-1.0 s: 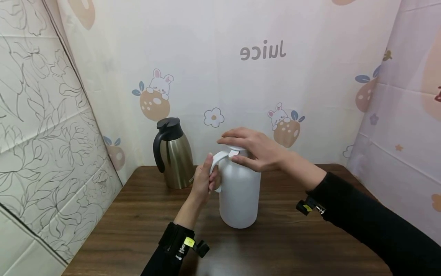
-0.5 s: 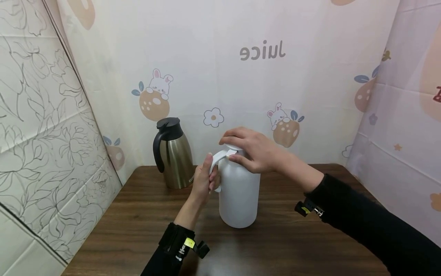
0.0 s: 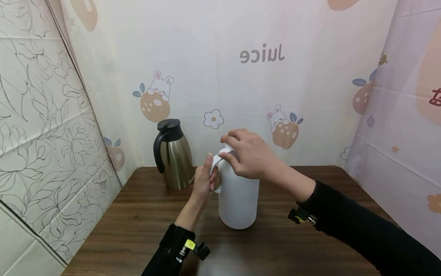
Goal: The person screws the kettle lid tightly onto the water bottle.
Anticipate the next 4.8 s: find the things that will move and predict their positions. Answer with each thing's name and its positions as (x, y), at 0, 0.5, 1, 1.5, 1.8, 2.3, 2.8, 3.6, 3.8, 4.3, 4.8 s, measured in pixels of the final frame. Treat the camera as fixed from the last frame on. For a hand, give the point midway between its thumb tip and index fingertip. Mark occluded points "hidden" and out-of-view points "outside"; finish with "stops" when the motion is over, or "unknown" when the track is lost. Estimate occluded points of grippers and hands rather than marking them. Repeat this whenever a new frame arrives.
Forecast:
white thermos jug: (238, 190) (240, 192) (240, 191) (236, 190) (237, 189) (236, 189) (235, 188) (235, 188) (236, 188) (233, 183) (226, 174)
white round jug lid: (229, 147) (228, 145) (228, 145) (235, 145) (237, 144) (235, 143) (235, 142) (236, 143) (236, 143) (233, 139) (225, 132)
left hand: (218, 168) (219, 170) (218, 170) (216, 170) (216, 170) (216, 172) (225, 177) (226, 178) (226, 180) (224, 176) (223, 167)
right hand: (227, 149) (228, 147) (228, 145) (237, 147) (248, 150) (248, 150) (249, 148) (271, 166) (269, 174) (271, 177) (278, 184)

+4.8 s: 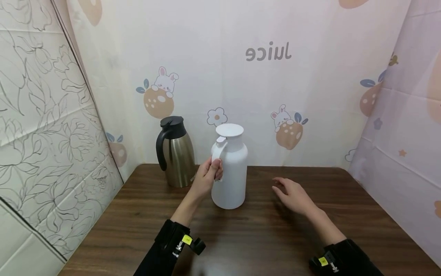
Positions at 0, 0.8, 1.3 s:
white thermos jug: (229, 172) (219, 158) (217, 154)
white round jug lid: (229, 130) (218, 120) (215, 117)
left hand: (226, 166) (221, 149) (219, 145)

